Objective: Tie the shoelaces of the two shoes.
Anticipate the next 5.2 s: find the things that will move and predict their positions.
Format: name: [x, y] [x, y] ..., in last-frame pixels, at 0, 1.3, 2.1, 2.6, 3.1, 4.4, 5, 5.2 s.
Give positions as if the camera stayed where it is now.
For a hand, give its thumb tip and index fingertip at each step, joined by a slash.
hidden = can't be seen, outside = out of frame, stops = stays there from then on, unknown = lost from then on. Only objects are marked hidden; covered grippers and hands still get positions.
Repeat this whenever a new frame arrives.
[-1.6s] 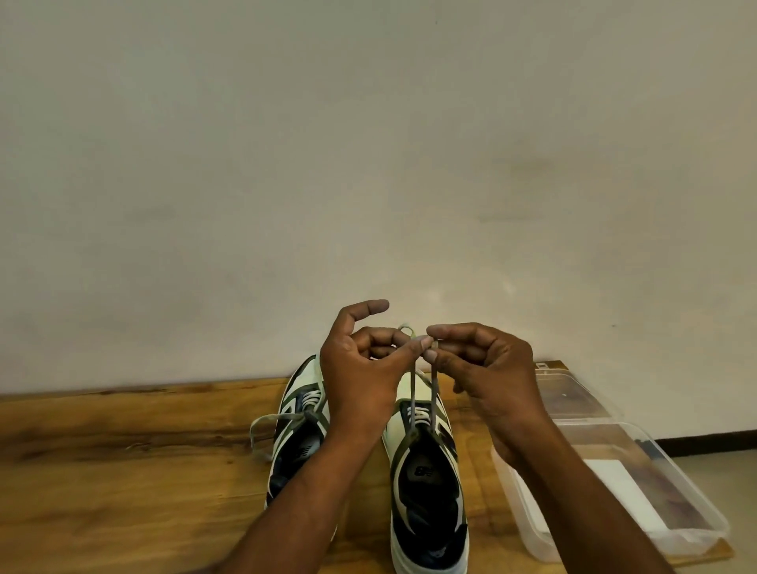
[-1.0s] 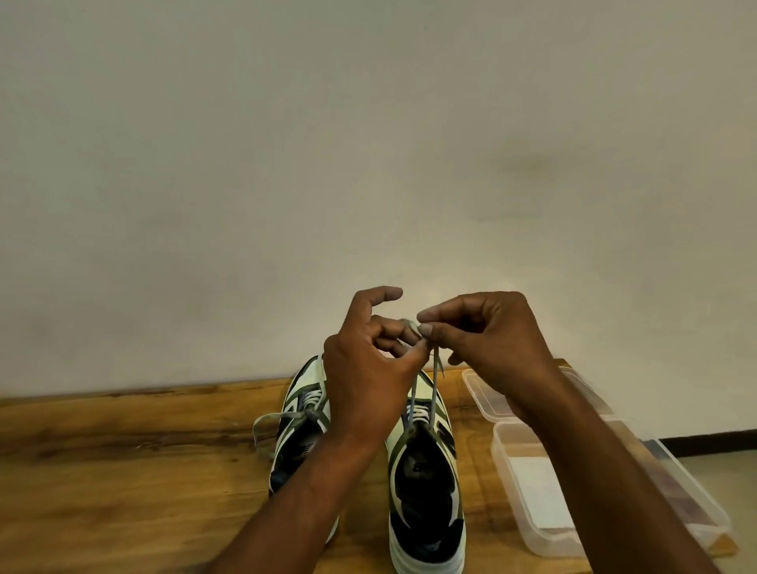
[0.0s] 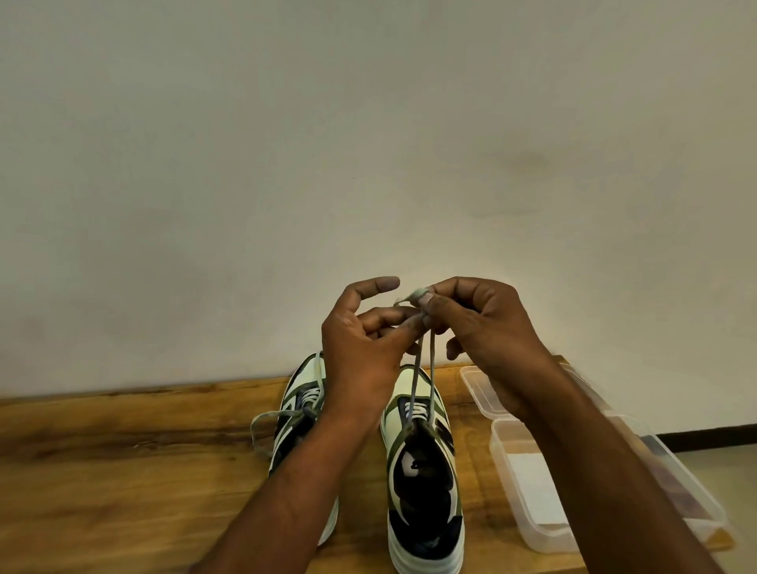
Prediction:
pale green shoelace: [418, 367] [416, 331] [418, 344] [415, 344] [413, 343] [417, 346] [415, 350] [406, 350]
left hand: [432, 315]/[398, 282] [438, 222]/[400, 185] [440, 225]/[436, 197] [434, 235]/[421, 219] [428, 235]/[418, 234] [427, 243]/[431, 243] [407, 247]/[409, 252] [389, 252]/[392, 257]
right hand: [428, 296]/[416, 302] [453, 233]/[472, 195] [455, 226]/[460, 207] [443, 234]/[442, 214] [442, 246]/[458, 204] [461, 242]/[464, 245] [446, 286]/[448, 282] [448, 294]/[455, 287]

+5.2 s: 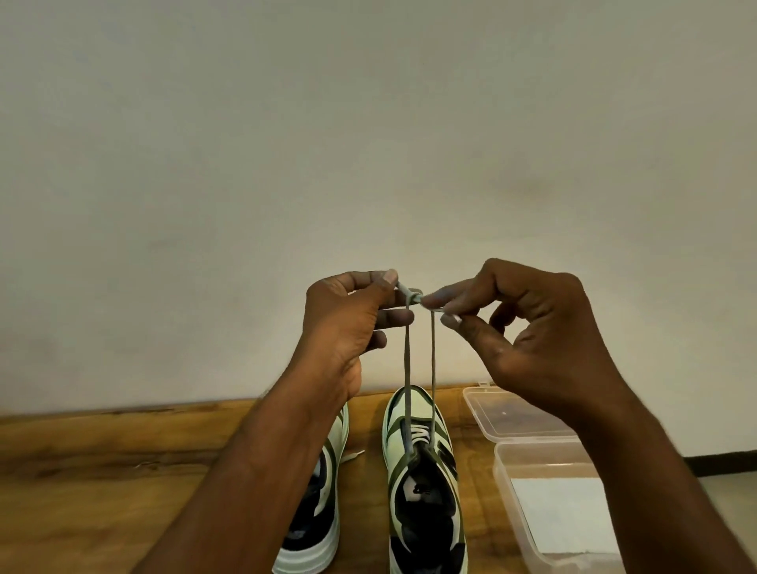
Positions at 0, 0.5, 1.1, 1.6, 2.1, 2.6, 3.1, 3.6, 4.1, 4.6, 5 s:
pale green shoelace: [408, 373] [396, 377] [418, 410] [419, 438] [418, 447] [426, 456] [425, 447] [422, 452] [424, 451] [425, 447] [429, 434]
left hand: [391, 276]/[394, 281] [356, 297]/[361, 301] [320, 331]/[316, 333] [275, 359]/[267, 360] [263, 390]/[254, 388] [417, 449]/[413, 446] [407, 442]/[398, 448] [399, 451]/[388, 460] [405, 424]/[401, 452] [402, 405]/[412, 419] [413, 402]/[423, 409]
right hand: [448, 319]/[455, 313] [479, 326]/[489, 322] [523, 422]/[524, 418] [595, 462]/[592, 461] [601, 457]/[599, 458] [438, 469]/[445, 453] [459, 451]/[447, 446] [460, 473]/[449, 461] [451, 450]/[457, 467] [457, 429]/[456, 444] [439, 402]/[433, 406]

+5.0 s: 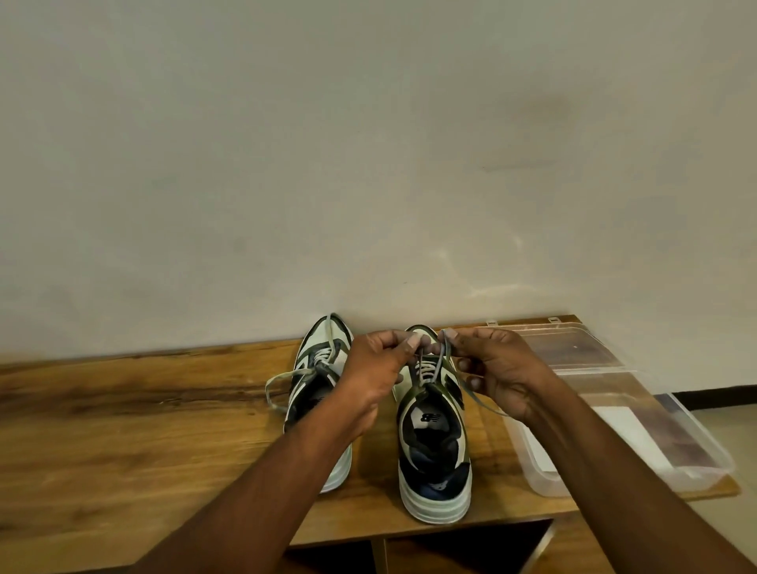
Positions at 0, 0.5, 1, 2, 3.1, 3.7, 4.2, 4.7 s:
pale green shoelace: [435, 367] [427, 355] [422, 355] [425, 362] [423, 368] [423, 372] [425, 378] [427, 389]
left hand: [419, 337]/[429, 343] [419, 344]/[422, 335] [427, 363]/[421, 346] [429, 353]/[418, 347] [418, 358]/[415, 353] [412, 353]/[407, 352] [385, 358]/[384, 363] [387, 370]/[387, 376]
right hand: [445, 336]/[439, 341] [431, 338]/[430, 335] [427, 356]/[424, 347] [426, 342]/[431, 348] [424, 374]/[422, 373] [416, 366]/[421, 359] [470, 403]/[474, 398] [479, 430]/[479, 426]

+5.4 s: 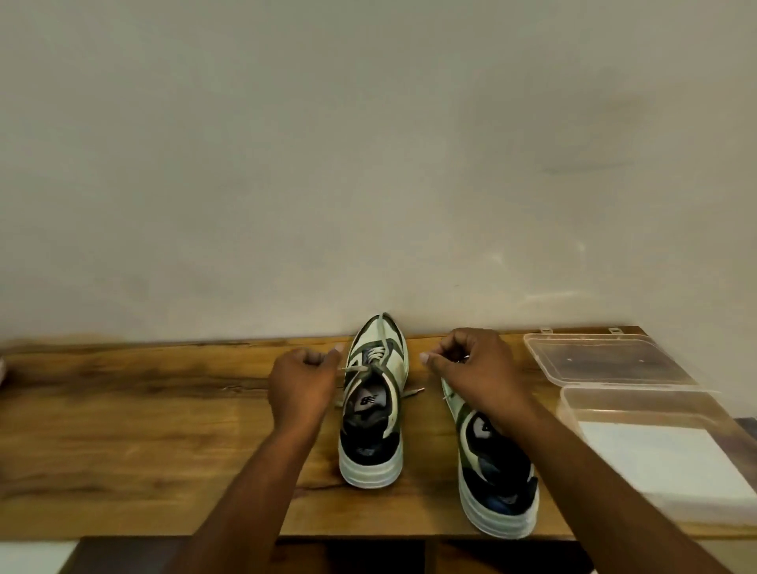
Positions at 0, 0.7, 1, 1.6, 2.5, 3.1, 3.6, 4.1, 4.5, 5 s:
pale green shoelace: [364, 366] [363, 356] [365, 353] [365, 343] [364, 330] [342, 321] [338, 291] [329, 274] [322, 274] [317, 274]
left hand: [340, 343]/[329, 374] [364, 365]/[360, 365] [363, 355]/[360, 359] [366, 345]/[358, 340] [359, 315]/[342, 299] [352, 274]/[328, 240] [360, 228]/[325, 183] [360, 199]/[308, 141] [351, 191]/[342, 181] [348, 206]/[352, 188]
right hand: [423, 354]/[434, 362] [364, 352]/[374, 360] [371, 348]/[369, 355] [373, 336]/[372, 341] [370, 303]/[366, 308] [367, 276]/[365, 277] [376, 237]/[372, 239] [377, 211]/[367, 206] [386, 192]/[378, 186] [366, 199]/[356, 192]

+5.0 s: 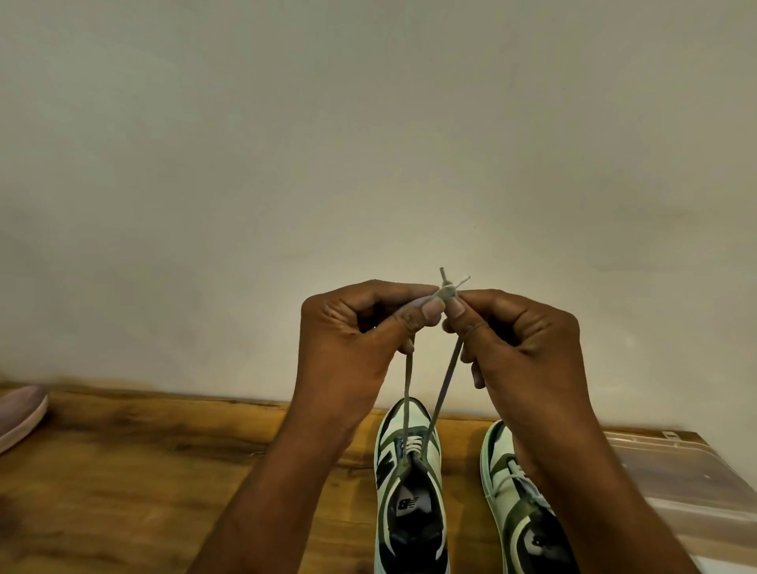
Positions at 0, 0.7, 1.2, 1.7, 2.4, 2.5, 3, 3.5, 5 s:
pale green shoelace: [409, 376] [408, 386] [412, 385] [398, 385] [409, 382] [408, 383] [403, 374] [421, 391] [410, 457]
left hand: [435, 309]/[436, 289] [428, 314]/[422, 307] [428, 314]/[424, 308] [427, 317]/[423, 305] [416, 314]/[416, 309] [415, 314]/[415, 310] [368, 318]/[369, 322] [334, 341]/[336, 341] [272, 439]/[275, 436]
right hand: [450, 302]/[443, 297] [438, 328]/[458, 286] [451, 323]/[447, 308] [435, 343]/[435, 327] [439, 333]/[447, 326] [441, 340]/[447, 332] [479, 352]/[491, 348] [511, 381]/[515, 374] [563, 474]/[568, 470]

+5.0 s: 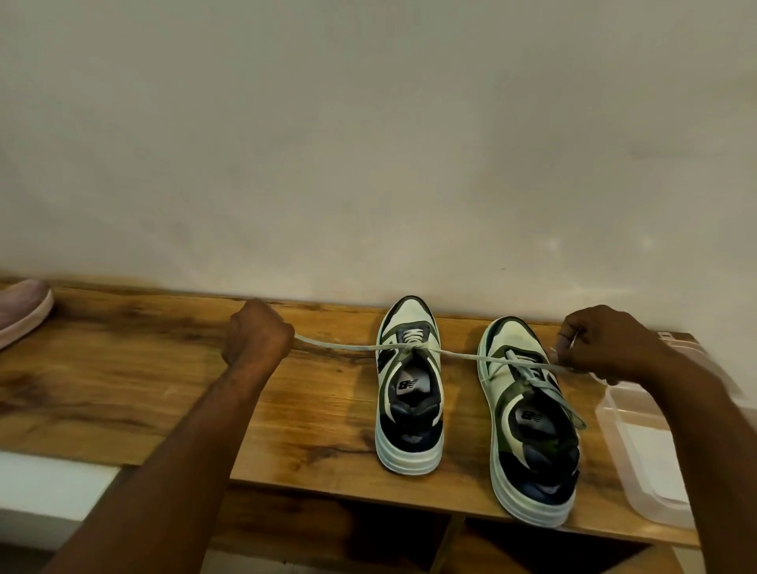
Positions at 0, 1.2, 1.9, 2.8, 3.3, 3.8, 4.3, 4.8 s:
pale green shoelace: [412, 346] [416, 346] [414, 349] [415, 347] [415, 346] [416, 346] [413, 340] [417, 329]
left hand: [277, 328]/[280, 327] [403, 341]/[395, 353] [381, 346]/[367, 348] [390, 328]/[401, 338] [396, 313]/[404, 324] [397, 316]/[407, 323] [399, 309]/[404, 319] [408, 325]/[410, 319]
right hand: [559, 361]/[565, 358] [444, 342]/[430, 339] [457, 361]/[451, 355] [450, 339]/[450, 337] [447, 338]/[457, 339] [460, 333]/[467, 352] [425, 310]/[425, 313] [425, 324]/[425, 316]

